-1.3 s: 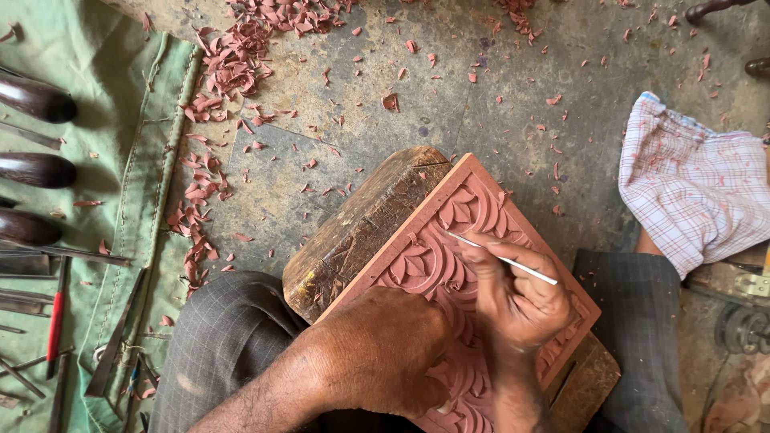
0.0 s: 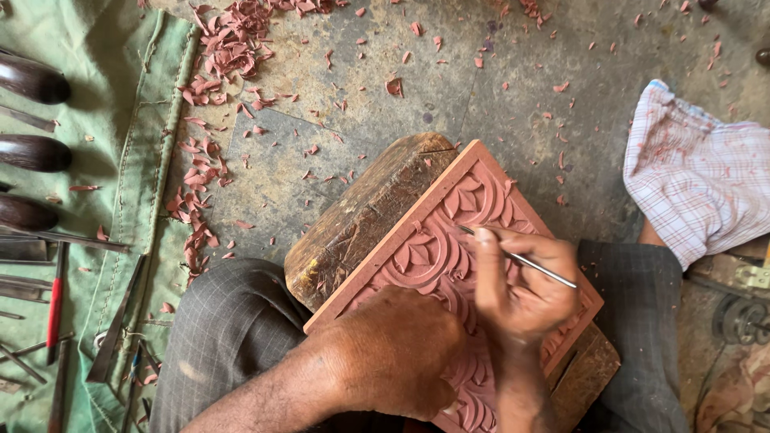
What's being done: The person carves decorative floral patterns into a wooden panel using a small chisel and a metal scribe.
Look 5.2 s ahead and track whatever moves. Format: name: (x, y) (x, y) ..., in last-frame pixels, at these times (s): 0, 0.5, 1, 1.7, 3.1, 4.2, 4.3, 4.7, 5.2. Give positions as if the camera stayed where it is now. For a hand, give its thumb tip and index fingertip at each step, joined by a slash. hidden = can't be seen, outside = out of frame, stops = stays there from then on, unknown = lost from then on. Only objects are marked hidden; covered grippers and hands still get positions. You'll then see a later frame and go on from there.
thin metal carving chisel: (517, 257) (548, 267) (509, 263) (479, 261) (503, 254) (475, 257) (474, 257) (475, 258) (475, 249)
left hand: (435, 396)/(413, 378) (445, 330)/(457, 283) (465, 352)/(439, 336) (459, 322)/(443, 321) (442, 295)/(425, 304) (462, 322)/(440, 336) (465, 324)/(446, 330) (462, 323)/(443, 331) (462, 318)/(438, 334)
right hand: (487, 229)/(505, 235) (529, 256)/(535, 252) (501, 257)/(512, 253) (478, 261)/(484, 250) (498, 246)/(498, 235) (476, 254)/(476, 244) (474, 254)/(474, 246) (472, 254)/(472, 245) (468, 244)/(466, 234)

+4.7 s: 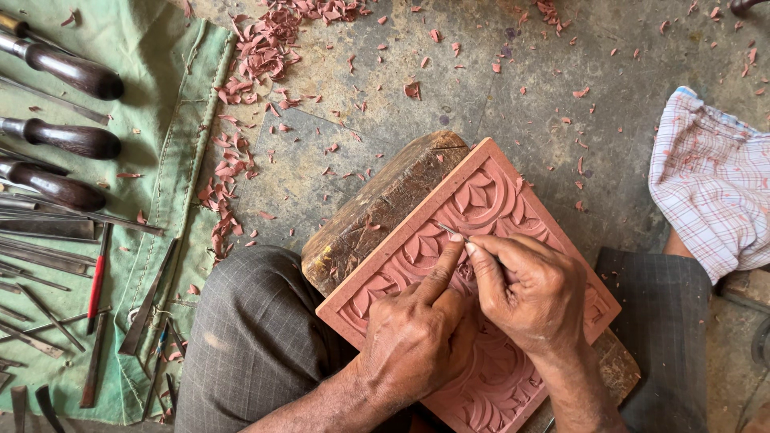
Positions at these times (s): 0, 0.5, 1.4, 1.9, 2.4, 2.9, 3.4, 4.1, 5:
thin metal carving chisel: (480, 248) (480, 238) (422, 331) (389, 316) (410, 199) (411, 193) (422, 211) (485, 327) (495, 404)
left hand: (466, 312)/(446, 318) (466, 306)/(441, 321) (418, 369)/(425, 354) (417, 322)/(406, 317) (425, 195)/(408, 200) (426, 185)/(411, 190) (426, 199)/(415, 197) (502, 344)/(491, 339) (497, 428)/(487, 415)
right hand: (477, 244)/(477, 235) (473, 233)/(471, 223) (571, 278)/(559, 269) (548, 263)/(546, 257) (550, 269)/(544, 267) (545, 268)/(541, 267) (543, 266)/(540, 265) (543, 266)/(539, 262) (542, 263)/(540, 274)

